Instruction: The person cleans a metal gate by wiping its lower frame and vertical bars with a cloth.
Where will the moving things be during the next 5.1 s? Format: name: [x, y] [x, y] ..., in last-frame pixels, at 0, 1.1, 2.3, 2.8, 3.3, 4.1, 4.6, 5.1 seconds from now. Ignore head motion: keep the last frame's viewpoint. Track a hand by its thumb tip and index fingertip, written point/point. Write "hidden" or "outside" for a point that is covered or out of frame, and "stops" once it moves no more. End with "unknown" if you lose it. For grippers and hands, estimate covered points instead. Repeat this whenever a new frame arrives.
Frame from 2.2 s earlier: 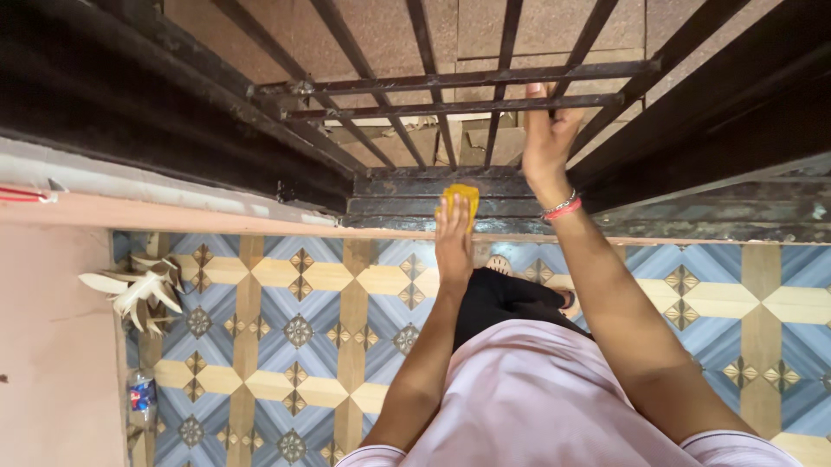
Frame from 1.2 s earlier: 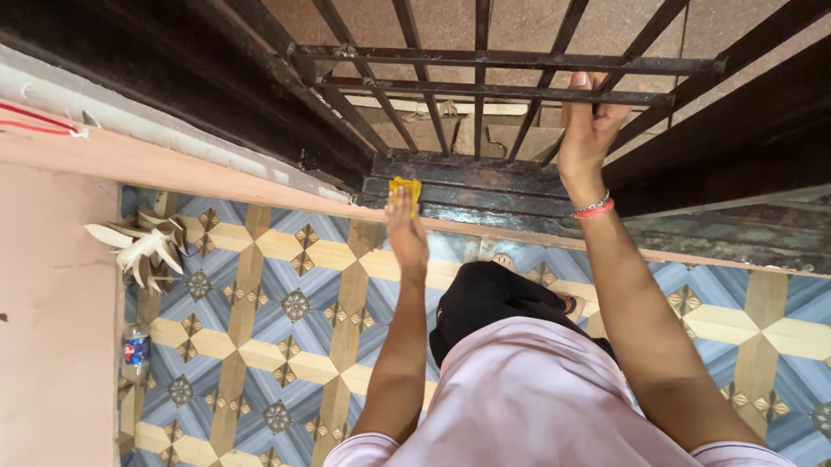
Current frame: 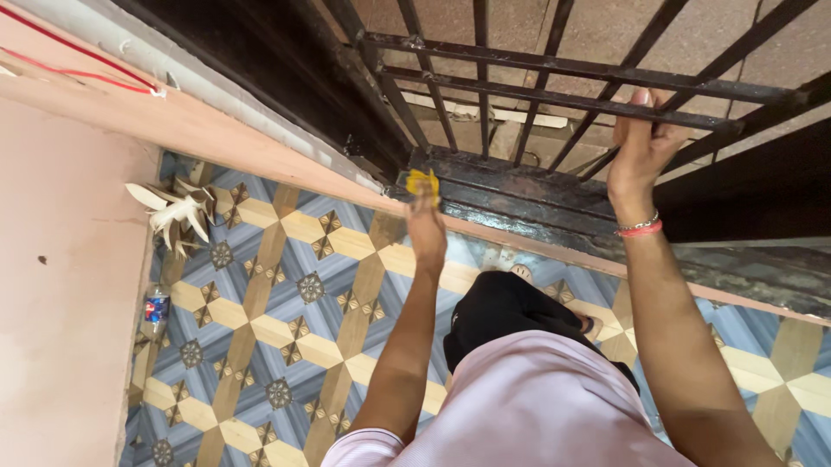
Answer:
yellow cloth: [422, 185] [453, 196] [533, 212] [462, 137] [479, 154] [480, 139] [484, 124] [475, 115]
left hand: [428, 205]/[422, 179] [455, 221]/[455, 192] [513, 237]/[531, 212] [471, 157]/[465, 148] [476, 165]/[472, 153] [475, 146]/[474, 137] [475, 136]/[478, 123] [473, 135]/[482, 131]
right hand: [641, 91]/[635, 123] [641, 96]/[630, 123] [637, 101]/[630, 119] [635, 100]/[625, 123] [631, 101]/[624, 127] [627, 113]/[619, 140] [632, 111]/[622, 138] [634, 113]/[623, 130]

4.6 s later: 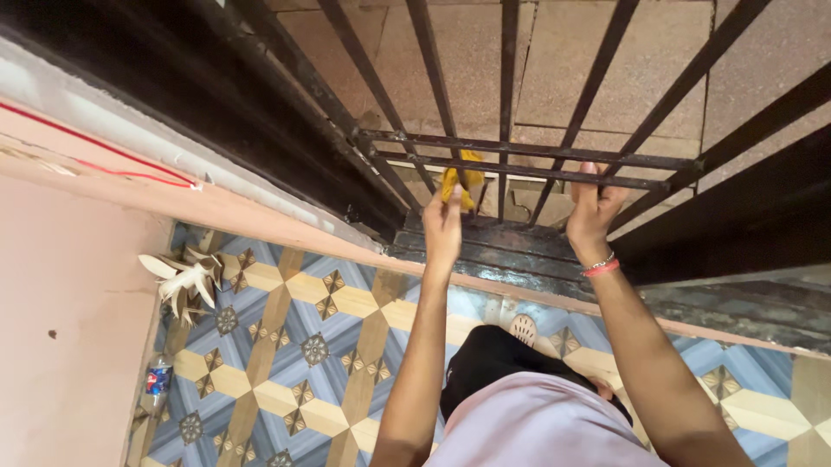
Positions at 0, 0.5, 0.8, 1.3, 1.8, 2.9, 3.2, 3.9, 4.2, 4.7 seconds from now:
yellow cloth: [461, 179] [452, 172] [400, 200] [410, 172] [419, 176] [427, 194] [432, 198] [435, 209] [436, 223] [466, 246]
left hand: [453, 190]/[456, 178] [451, 189]/[460, 185] [402, 211]/[407, 199] [418, 189]/[420, 179] [418, 190]/[422, 179] [432, 205]/[432, 197] [433, 208]/[433, 198] [435, 221]/[432, 202] [437, 233]/[435, 218] [484, 265]/[480, 266]
right hand: [588, 165]/[583, 188] [591, 167]/[584, 181] [590, 166]/[582, 182] [592, 163]/[583, 184] [591, 165]/[584, 187] [597, 164]/[593, 193] [596, 166]/[592, 193] [597, 166]/[593, 195] [581, 184]/[587, 191] [478, 284]/[479, 250]

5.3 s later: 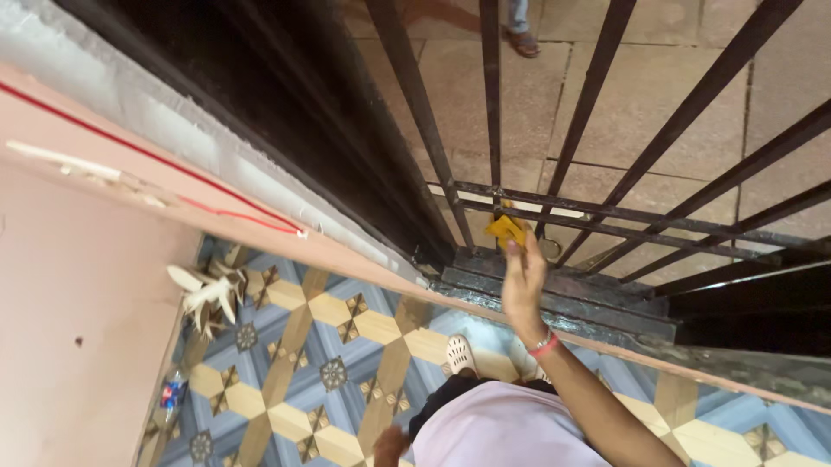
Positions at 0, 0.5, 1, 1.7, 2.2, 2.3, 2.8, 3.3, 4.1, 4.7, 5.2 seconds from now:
yellow cloth: [505, 230] [492, 225] [491, 222] [477, 243] [488, 230] [479, 229] [478, 230] [485, 225] [506, 236] [487, 231] [491, 233]
left hand: [413, 416]/[405, 421] [398, 363]/[392, 368] [407, 393]/[399, 398] [408, 383]/[405, 386] [405, 394]/[400, 399] [399, 381]/[395, 386] [399, 360]/[395, 366] [412, 371]/[406, 375] [450, 440]/[452, 445] [422, 378]/[415, 380] [419, 418]/[412, 422]
right hand: [511, 238]/[513, 213] [498, 243]/[511, 214] [500, 240]/[509, 213] [487, 258]/[493, 228] [493, 247]/[494, 228] [497, 256]/[499, 227] [492, 257]/[493, 231] [495, 243]/[496, 220] [507, 257]/[511, 233] [493, 249]/[498, 225] [501, 256]/[500, 219]

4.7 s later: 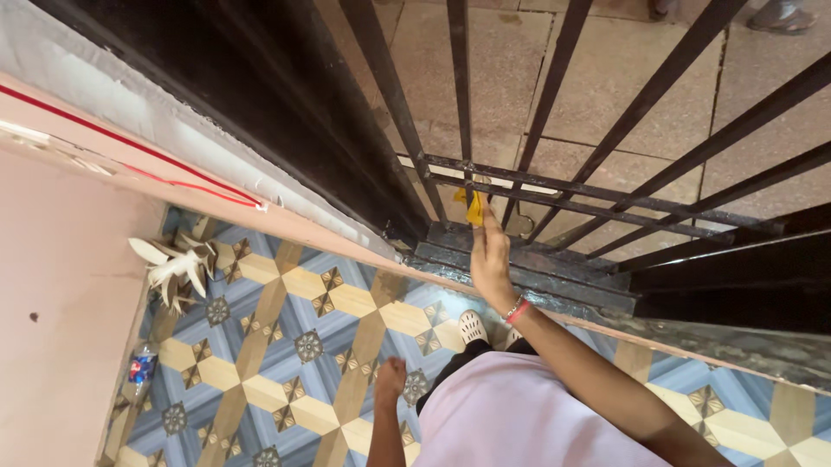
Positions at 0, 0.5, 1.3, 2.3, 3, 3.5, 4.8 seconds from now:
yellow cloth: [473, 205] [477, 206] [477, 224] [472, 234] [515, 228] [508, 218] [506, 225]
left hand: [408, 353]/[401, 355] [405, 391]/[399, 395] [400, 387]/[394, 391] [398, 367]/[394, 370] [451, 271]/[453, 249] [483, 184]/[486, 184] [468, 189]/[467, 197]
right hand: [479, 222]/[484, 199] [487, 229]/[486, 192] [484, 242]/[483, 218] [478, 251]/[481, 224] [522, 249]/[534, 213] [512, 240]/[523, 203] [512, 244]/[514, 204]

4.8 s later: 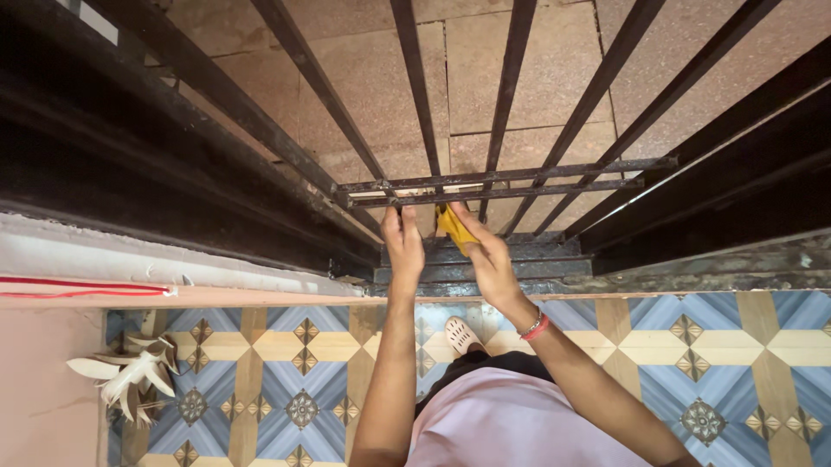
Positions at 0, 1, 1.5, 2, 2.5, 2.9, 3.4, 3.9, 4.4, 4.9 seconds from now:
yellow cloth: [456, 228] [454, 234] [457, 231] [456, 230] [456, 238] [458, 240] [461, 240] [465, 287] [426, 251] [440, 240]
left hand: [410, 205]/[413, 213] [409, 204]/[412, 212] [410, 203]/[414, 198] [412, 204]/[415, 196] [413, 204]/[419, 202] [413, 202]/[417, 204] [414, 205]/[421, 210] [462, 286]/[432, 253] [435, 256]/[430, 243] [440, 251]/[430, 225]
right hand: [467, 245]/[457, 207] [465, 247]/[457, 213] [469, 244]/[467, 209] [469, 242]/[461, 210] [461, 245]/[457, 215] [460, 243]/[457, 216] [468, 245]/[462, 222] [482, 286]/[468, 284] [491, 231]/[500, 203] [477, 197]/[475, 212]

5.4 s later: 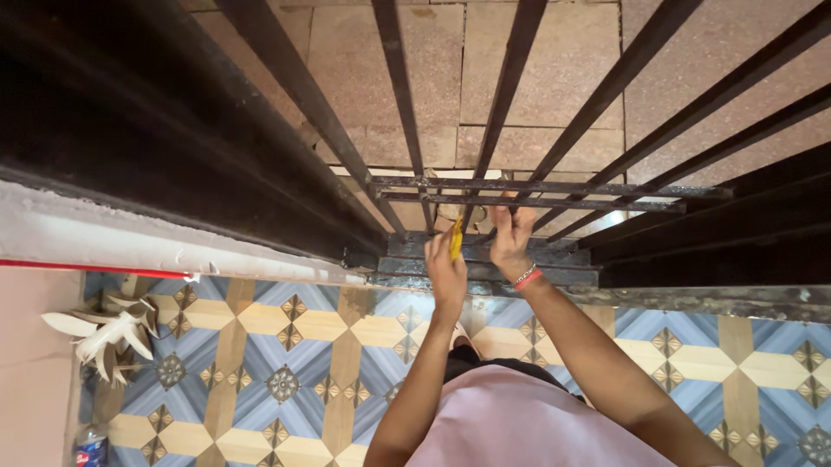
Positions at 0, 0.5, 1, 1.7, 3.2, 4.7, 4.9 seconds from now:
yellow cloth: [456, 240] [455, 235] [461, 235] [466, 228] [450, 244] [472, 203] [468, 191]
left hand: [455, 255]/[452, 227] [455, 246]/[451, 222] [466, 236]/[455, 219] [471, 236]/[464, 211] [456, 254]/[443, 228] [479, 211]/[468, 178] [477, 197]/[457, 169]
right hand: [500, 202]/[499, 219] [497, 202]/[496, 214] [500, 203]/[501, 212] [486, 200]/[487, 200] [489, 197]/[493, 217] stops

